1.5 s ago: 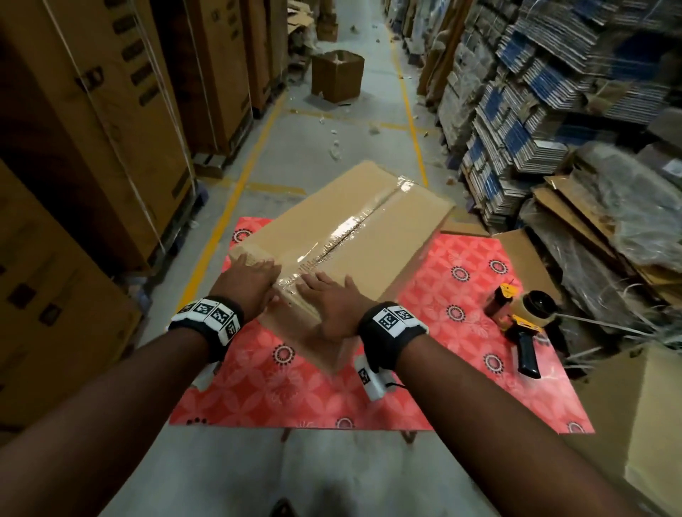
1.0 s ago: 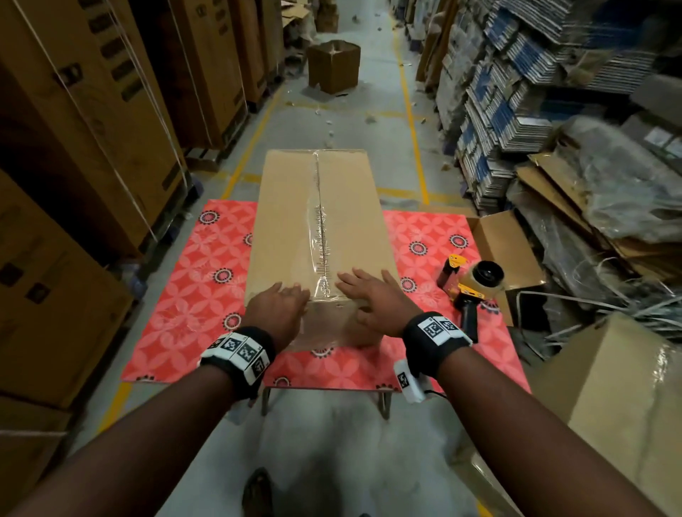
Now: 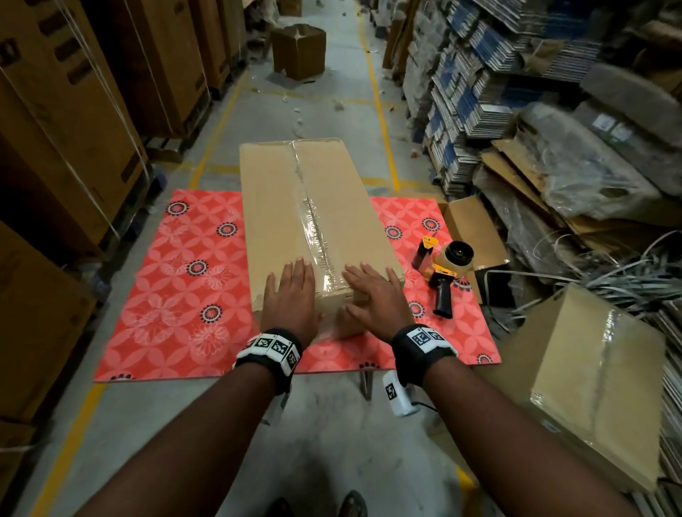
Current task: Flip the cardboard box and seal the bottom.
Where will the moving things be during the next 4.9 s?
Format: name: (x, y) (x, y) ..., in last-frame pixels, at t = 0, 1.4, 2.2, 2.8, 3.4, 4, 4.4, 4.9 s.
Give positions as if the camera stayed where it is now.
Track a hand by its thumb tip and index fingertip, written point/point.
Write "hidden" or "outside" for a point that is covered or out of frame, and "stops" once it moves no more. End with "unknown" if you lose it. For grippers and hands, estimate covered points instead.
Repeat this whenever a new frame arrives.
orange and black tape dispenser: (443, 268) (451, 266) (441, 267) (447, 212) (303, 251) (293, 252) (282, 271) (305, 264)
left hand: (319, 309)/(308, 263) (320, 316)/(306, 262) (321, 321)/(306, 263) (334, 306)/(309, 270) (262, 293)/(277, 292) (252, 313)/(263, 310) (241, 317)/(253, 321) (237, 298)/(243, 312)
right hand: (347, 304)/(345, 269) (435, 292)/(444, 298) (433, 295)/(447, 294) (426, 256)/(442, 254) (330, 301)/(334, 286) (328, 298)/(329, 280) (331, 296)/(334, 285) (359, 281)/(362, 267)

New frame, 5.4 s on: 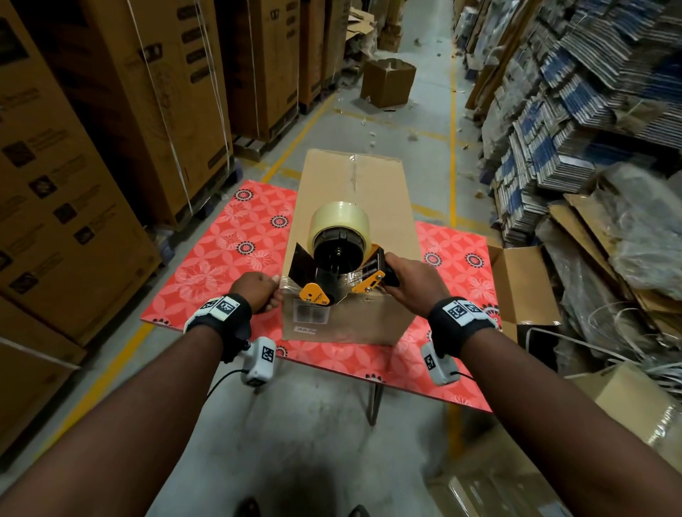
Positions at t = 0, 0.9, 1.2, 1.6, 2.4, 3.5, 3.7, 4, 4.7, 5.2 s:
orange and black tape dispenser: (338, 264) (336, 268) (369, 272) (395, 276) (435, 277) (472, 281) (462, 283) (466, 286) (476, 294) (457, 296)
left hand: (277, 276)/(280, 293) (282, 280)/(283, 279) (289, 276)/(284, 279) (319, 294)/(323, 280) (355, 325)/(357, 279) (394, 324)/(395, 280) (407, 329)/(408, 284) (421, 331)/(427, 289) (414, 325)/(426, 287) (423, 326)/(427, 288)
right hand: (379, 284)/(386, 271) (372, 294)/(382, 277) (409, 297)/(414, 280) (427, 303)/(428, 281) (462, 304)/(463, 285) (501, 310)/(502, 293) (492, 309)/(493, 294) (494, 314)/(493, 298) (499, 327)/(496, 311) (482, 328)/(479, 313)

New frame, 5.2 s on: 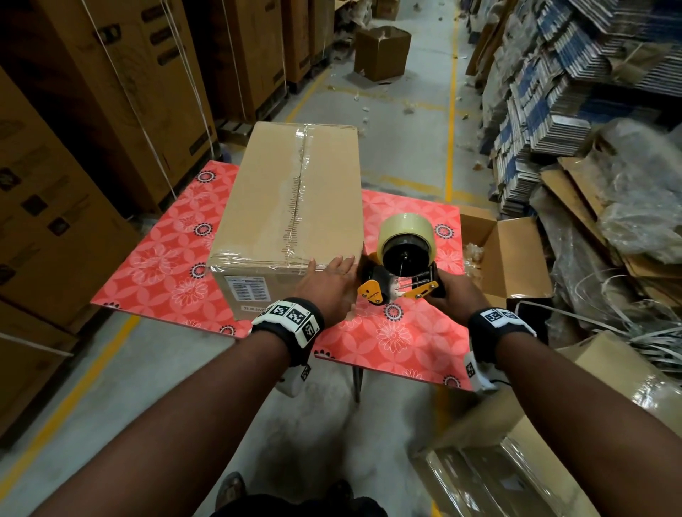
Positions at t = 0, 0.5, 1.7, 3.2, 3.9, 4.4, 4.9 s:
taped brown cardboard box: (293, 215) (297, 220) (298, 213) (290, 212) (284, 214) (281, 214) (278, 213)
orange and black tape dispenser: (403, 267) (403, 288) (422, 292) stops
left hand: (351, 297)/(358, 258) (355, 304)/(360, 258) (360, 307)/(358, 259) (308, 280)/(314, 261) (252, 274)/(256, 259) (229, 273)/(236, 259) (214, 274)/(214, 254)
right hand: (427, 299)/(425, 283) (435, 330)/(433, 319) (419, 297)/(427, 304) (353, 281)/(359, 267) (314, 275)/(330, 264) (292, 276)/(307, 264) (272, 274)/(292, 261)

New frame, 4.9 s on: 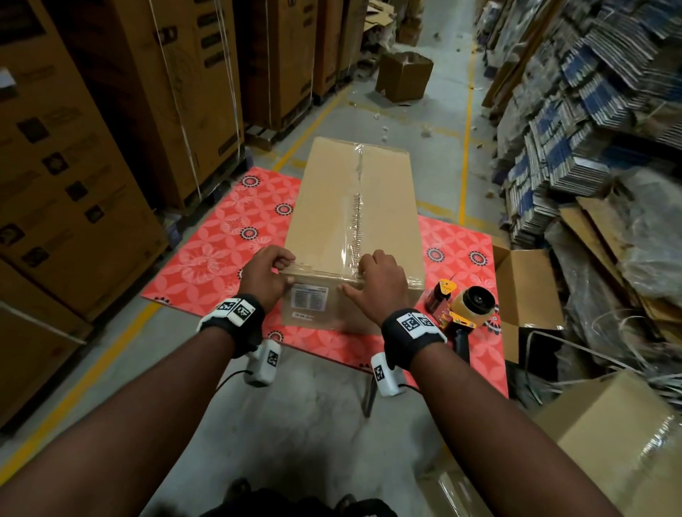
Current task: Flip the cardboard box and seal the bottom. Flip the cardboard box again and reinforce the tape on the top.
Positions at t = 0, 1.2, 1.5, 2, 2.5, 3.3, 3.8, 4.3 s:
left hand: (287, 282)/(291, 263) (310, 283)/(271, 266) (295, 290)/(278, 277) (294, 298)/(293, 254) (324, 297)/(339, 265) (323, 289)/(320, 255) (314, 273)/(310, 246) (313, 271)/(294, 241)
right hand: (342, 288)/(362, 276) (348, 287)/(362, 276) (351, 289)/(361, 280) (361, 316)/(372, 272) (391, 323)/(403, 278) (398, 306)/(423, 274) (410, 292)/(410, 290) (391, 289)/(406, 275)

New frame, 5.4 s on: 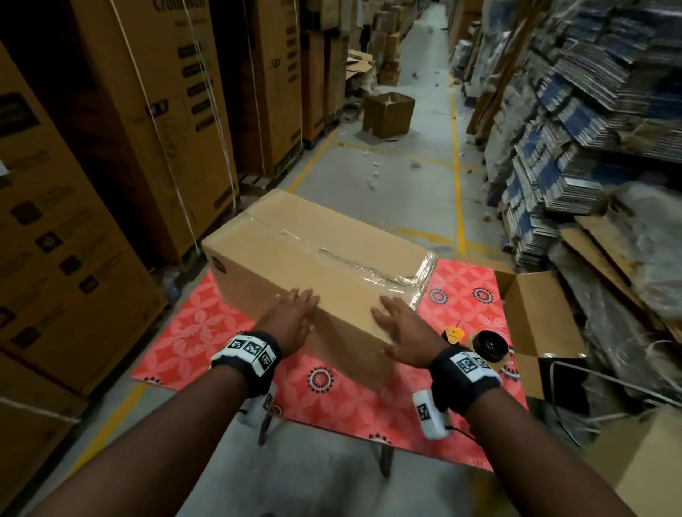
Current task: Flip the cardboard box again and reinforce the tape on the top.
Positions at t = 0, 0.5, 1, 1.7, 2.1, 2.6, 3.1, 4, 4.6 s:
taped brown cardboard box: (322, 275) (327, 267) (331, 260) (333, 262) (336, 263) (358, 270) stops
orange and black tape dispenser: (480, 352) (480, 352) (480, 352) (480, 352) (480, 352) (480, 352) (480, 352) (472, 361) (462, 245)
left hand: (309, 320)/(316, 290) (250, 276)/(236, 237) (246, 294)/(240, 264) (286, 355)/(304, 314) (255, 299)/(267, 266) (314, 311)/(321, 287) (327, 316)/(330, 293) (325, 320)/(329, 293) (343, 298)/(342, 302)
right hand: (386, 348)/(374, 308) (345, 307)/(350, 288) (367, 282)/(369, 259) (334, 283)/(349, 269) (305, 326)/(316, 286) (379, 327)/(381, 296) (400, 324)/(417, 296) (452, 389)/(466, 402) (434, 287)/(443, 293)

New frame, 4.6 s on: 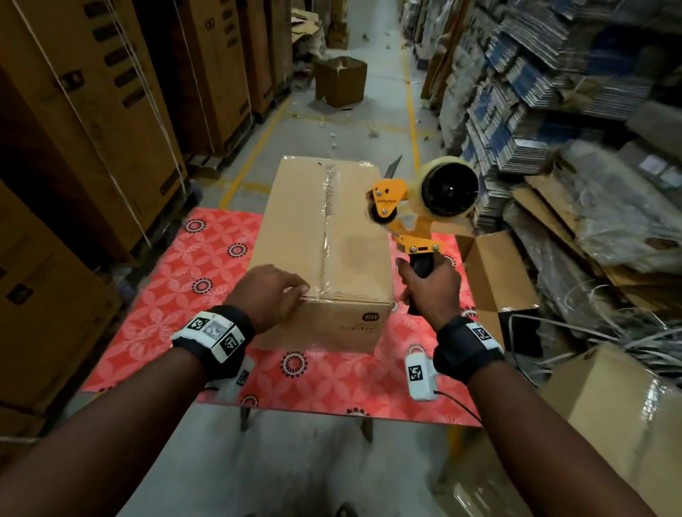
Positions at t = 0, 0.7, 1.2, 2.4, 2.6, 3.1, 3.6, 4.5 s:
orange and black tape dispenser: (422, 215) (295, 242) (284, 250) (306, 273) (307, 275) (306, 273) (329, 280) (386, 286)
left hand: (305, 283)/(305, 286) (224, 275)/(239, 287) (227, 293)/(241, 296) (225, 292)/(232, 301) (239, 299)/(244, 310) (248, 286)/(242, 286) (252, 291)/(249, 289) (304, 300)/(311, 300)
right hand: (397, 261)/(407, 266) (317, 289)/(329, 283) (313, 290)/(319, 280) (348, 297)/(352, 285) (347, 299)/(352, 286) (344, 298)/(352, 285) (368, 305)/(374, 286) (423, 305)/(427, 296)

